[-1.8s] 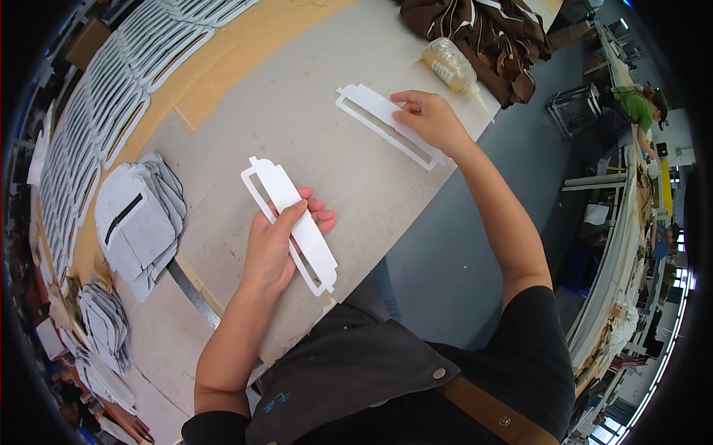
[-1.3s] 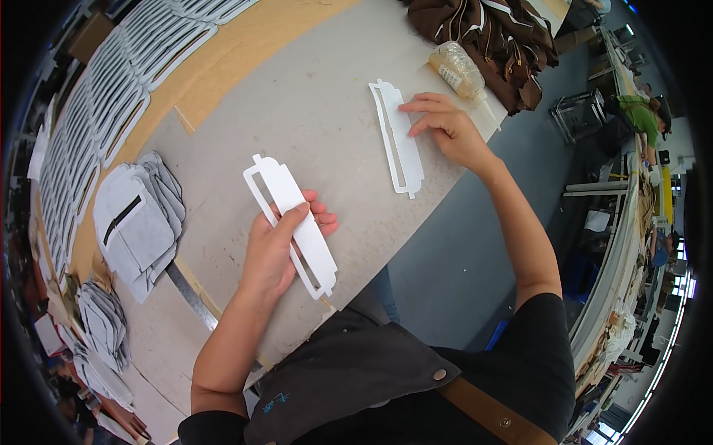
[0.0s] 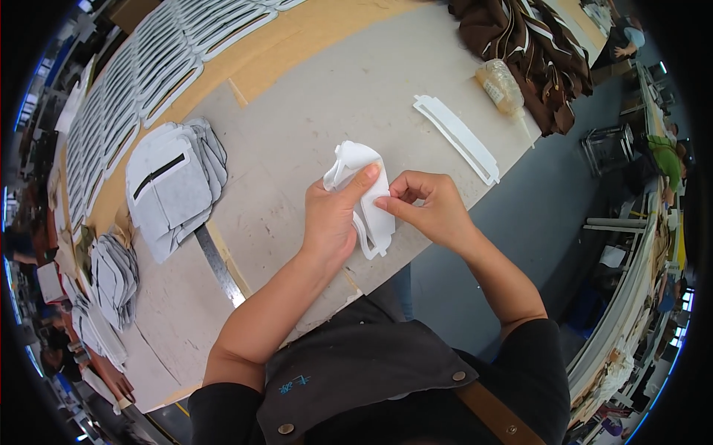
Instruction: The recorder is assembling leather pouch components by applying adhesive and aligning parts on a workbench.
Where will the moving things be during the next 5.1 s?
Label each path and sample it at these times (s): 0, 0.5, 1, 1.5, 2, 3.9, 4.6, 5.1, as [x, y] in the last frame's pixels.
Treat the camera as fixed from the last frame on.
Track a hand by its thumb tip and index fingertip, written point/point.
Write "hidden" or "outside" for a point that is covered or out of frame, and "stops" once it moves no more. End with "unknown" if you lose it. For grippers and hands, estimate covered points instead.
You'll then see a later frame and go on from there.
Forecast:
white slotted strip: hidden hidden [403, 154] [418, 187] [444, 115] [415, 155] stops
white slotted strip: hidden hidden hidden hidden hidden [383, 180] [340, 212] [342, 214]
stack of white slotted strips: [361, 198] [358, 196] [359, 193] [336, 210] [265, 212] [306, 209] [268, 112] [265, 121]
left hand: [371, 162]/[368, 159] [383, 181]/[379, 172] [353, 180]/[354, 162] [351, 192]/[350, 172] [268, 176]/[272, 164] [320, 182]/[314, 181] [285, 127]/[262, 92] [349, 226]/[335, 177]
right hand: [378, 205]/[385, 204] [391, 191]/[388, 199] [439, 149]/[427, 160] [438, 155]/[429, 169] [471, 116]/[461, 122] [407, 169]/[399, 173] [365, 214]/[364, 199] [433, 157]/[428, 137]

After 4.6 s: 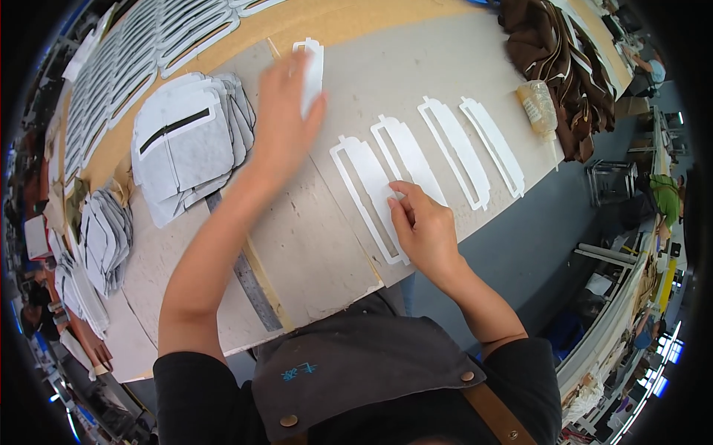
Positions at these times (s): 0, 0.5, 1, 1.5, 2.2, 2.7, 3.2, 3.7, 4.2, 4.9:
clear glue bottle: [537, 108] [537, 108] [537, 108] [537, 108] [537, 108] [537, 105] [422, 75] [399, 75] [391, 75] [386, 75]
left hand: [324, 100]/[308, 59] [371, 213]/[366, 160] [394, 207]/[391, 155] [464, 172]/[466, 124] [432, 169]/[430, 119] [358, 169]/[352, 137] [343, 199]/[340, 173] [349, 207]/[343, 177] unknown
right hand: [392, 204]/[393, 188] [467, 159]/[466, 140] [459, 134]/[458, 103] [498, 145]/[497, 110] [485, 147]/[486, 138] [522, 88]/[543, 75] [429, 54]/[418, 48] [414, 60]/[406, 51] [404, 67]/[401, 56] [401, 66]/[395, 57]

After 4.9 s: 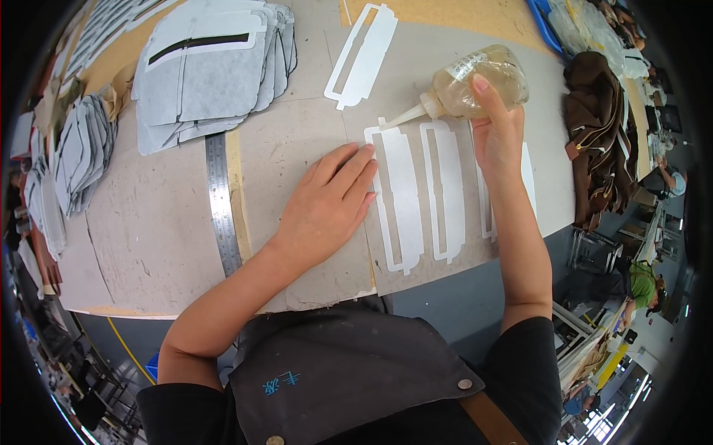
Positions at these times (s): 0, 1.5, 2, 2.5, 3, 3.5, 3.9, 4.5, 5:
clear glue bottle: [479, 83] [518, 143] [485, 103] [476, 119] [482, 179] [493, 218] [519, 164] [508, 140] [503, 197]
right hand: [480, 77]/[473, 64] [536, 133]/[501, 110] [472, 97]/[473, 83] [465, 113]/[464, 95] [467, 172]/[466, 149] [474, 214]/[477, 188] [509, 152]/[506, 130] [498, 131]/[498, 111] [495, 184]/[493, 157]

